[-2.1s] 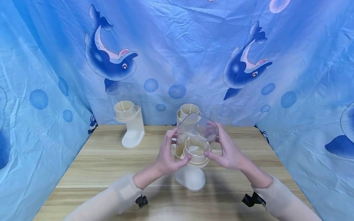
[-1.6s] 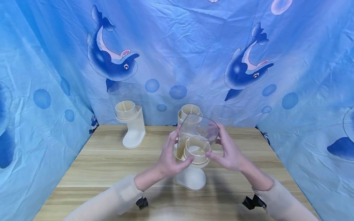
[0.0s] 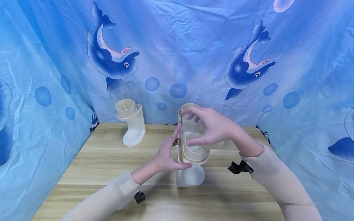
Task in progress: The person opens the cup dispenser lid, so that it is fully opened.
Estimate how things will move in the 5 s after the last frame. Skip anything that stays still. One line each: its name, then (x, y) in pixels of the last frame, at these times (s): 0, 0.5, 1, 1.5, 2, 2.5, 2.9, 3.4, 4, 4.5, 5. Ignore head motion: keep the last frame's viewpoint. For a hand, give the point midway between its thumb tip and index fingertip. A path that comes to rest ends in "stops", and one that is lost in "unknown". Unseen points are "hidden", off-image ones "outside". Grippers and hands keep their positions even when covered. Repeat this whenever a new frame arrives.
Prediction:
clear plastic dispenser cover: (196, 133) (196, 133) (195, 130) (195, 132) (195, 132) (194, 131) (196, 132) (199, 131) (197, 129) (206, 113) (232, 114)
left hand: (183, 146) (182, 145) (183, 141) (183, 143) (182, 143) (182, 143) (183, 145) (183, 144) (183, 145) (184, 146) (195, 146)
right hand: (180, 129) (182, 129) (181, 126) (182, 128) (182, 127) (181, 127) (185, 125) (196, 131) (192, 127) (209, 93) (237, 90)

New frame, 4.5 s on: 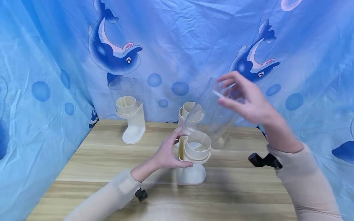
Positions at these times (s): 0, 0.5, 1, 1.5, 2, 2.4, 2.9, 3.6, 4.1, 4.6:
cream cup dispenser base: (194, 160) (194, 162) (190, 165) (186, 166) (183, 164) (181, 164) (174, 154) (161, 127) stops
clear plastic dispenser cover: (211, 112) (237, 114) (249, 121) (256, 118) (257, 123) (257, 126) (253, 136) (245, 136) (243, 137) (241, 136)
left hand: (186, 145) (197, 145) (195, 146) (193, 147) (189, 148) (189, 146) (177, 135) (161, 110) (161, 107) (160, 107)
right hand: (214, 91) (243, 89) (252, 98) (262, 98) (261, 102) (261, 107) (257, 117) (248, 119) (245, 120) (242, 119)

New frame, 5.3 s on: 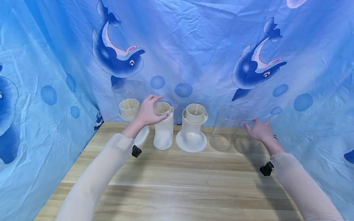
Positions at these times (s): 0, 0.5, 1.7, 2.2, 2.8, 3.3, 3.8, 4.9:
cream cup dispenser base: (131, 116) (131, 116) (131, 116) (131, 125) (115, 122) (123, 130) (185, 152) (190, 161)
clear plastic dispenser cover: (128, 96) (128, 96) (128, 96) (127, 98) (123, 91) (142, 88) (191, 108) (198, 127)
left hand: (162, 104) (120, 74) (120, 99) (119, 101) (109, 93) (126, 100) (171, 121) (182, 136)
right hand: (249, 121) (250, 121) (199, 73) (126, 88) (122, 87) (149, 87) (198, 113) (205, 132)

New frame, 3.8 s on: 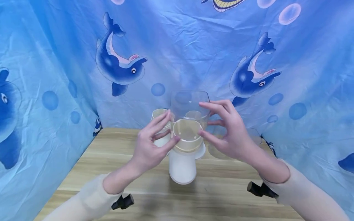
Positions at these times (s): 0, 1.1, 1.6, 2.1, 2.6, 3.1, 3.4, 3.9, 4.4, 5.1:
cream cup dispenser base: (185, 153) (189, 164) (189, 167) (194, 169) (195, 167) (196, 164) (196, 162) (194, 160) stops
clear plastic dispenser cover: (190, 114) (196, 133) (196, 139) (197, 139) (199, 139) (198, 137) stops
left hand: (171, 126) (181, 141) (181, 148) (179, 136) (179, 135) (179, 137) (181, 139) (181, 140) (182, 141) (183, 142)
right hand: (197, 119) (202, 138) (201, 144) (201, 145) (206, 144) (212, 139) (214, 136) (213, 138) (211, 140) (210, 139)

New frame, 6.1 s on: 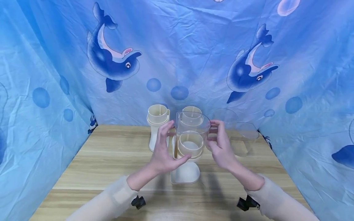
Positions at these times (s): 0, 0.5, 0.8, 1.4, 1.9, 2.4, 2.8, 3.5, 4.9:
clear plastic dispenser cover: (193, 131) (191, 131) (190, 131) (192, 130) (191, 129) (193, 129) (193, 130) (194, 129) (196, 124)
right hand: (207, 131) (180, 118) (168, 125) (171, 127) (173, 124) (181, 123) (186, 126) (187, 127) (189, 117)

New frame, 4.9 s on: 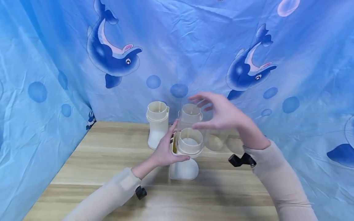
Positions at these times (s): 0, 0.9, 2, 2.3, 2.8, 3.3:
cream cup dispenser base: (186, 155) (184, 156) (177, 159) (176, 159) (171, 156) (145, 146)
clear plastic dispenser cover: (196, 120) (244, 114) (254, 116) (261, 118) (270, 120) (272, 126)
left hand: (180, 140) (189, 138) (184, 143) (184, 143) (176, 138) (147, 124)
right hand: (189, 114) (248, 92) (260, 98) (271, 97) (282, 99) (285, 105)

